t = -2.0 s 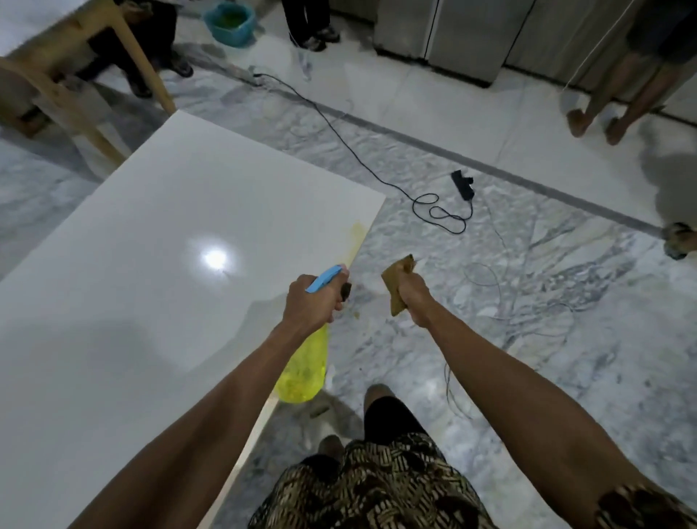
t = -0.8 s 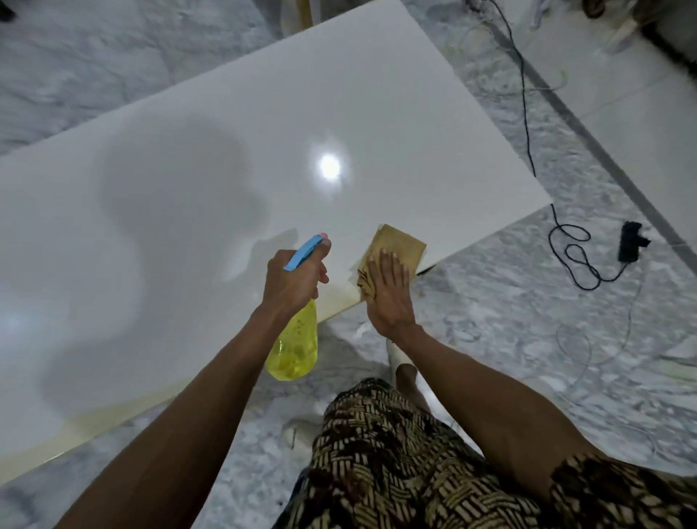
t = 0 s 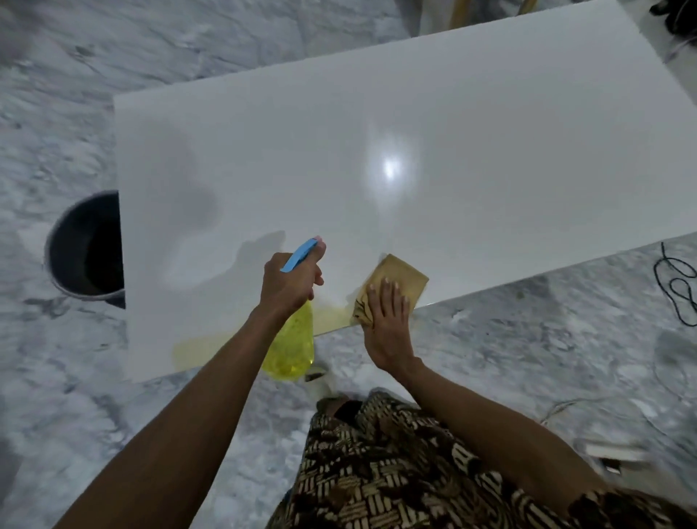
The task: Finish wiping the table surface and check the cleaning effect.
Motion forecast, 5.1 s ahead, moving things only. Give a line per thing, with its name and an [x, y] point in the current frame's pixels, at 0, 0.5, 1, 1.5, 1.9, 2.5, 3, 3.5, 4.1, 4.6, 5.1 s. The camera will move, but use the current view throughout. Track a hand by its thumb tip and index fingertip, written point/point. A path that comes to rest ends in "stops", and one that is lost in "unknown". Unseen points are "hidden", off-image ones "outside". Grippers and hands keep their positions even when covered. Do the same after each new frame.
yellow spray bottle with blue head: [294, 325] [107, 369] outside outside outside [293, 305] [531, 241] outside outside outside [666, 222]
folded tan cloth: [391, 288] [278, 314] [127, 354] [10, 396] [111, 296] [424, 262] [629, 257] outside outside outside [670, 228]
left hand: [320, 239]/[320, 274] [149, 281]/[148, 321] [3, 331]/outside outside outside [394, 243]/[364, 267] [636, 205]/[596, 227] outside outside outside outside
right hand: [365, 320]/[376, 289] [246, 346]/[263, 312] [88, 388]/[114, 353] [12, 370]/[28, 374] [134, 290]/[117, 276] [465, 260]/[434, 243] [665, 253]/[634, 244] outside outside outside [650, 215]/[669, 214]

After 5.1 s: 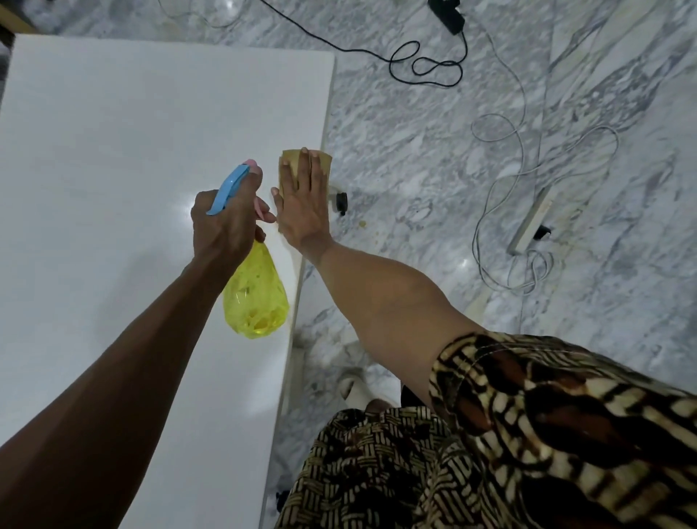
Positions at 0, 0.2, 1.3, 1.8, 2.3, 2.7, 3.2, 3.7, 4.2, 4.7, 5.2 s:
yellow spray bottle with blue head: [254, 269] [237, 369] outside outside outside outside outside outside outside outside outside
folded tan cloth: [305, 171] [296, 232] outside outside outside outside outside outside outside outside outside
left hand: [253, 161]/[267, 209] [237, 265]/[251, 305] outside outside outside outside outside outside outside outside outside
right hand: [279, 189]/[290, 161] [269, 251]/[280, 223] outside/[230, 526] outside outside outside outside outside outside outside outside

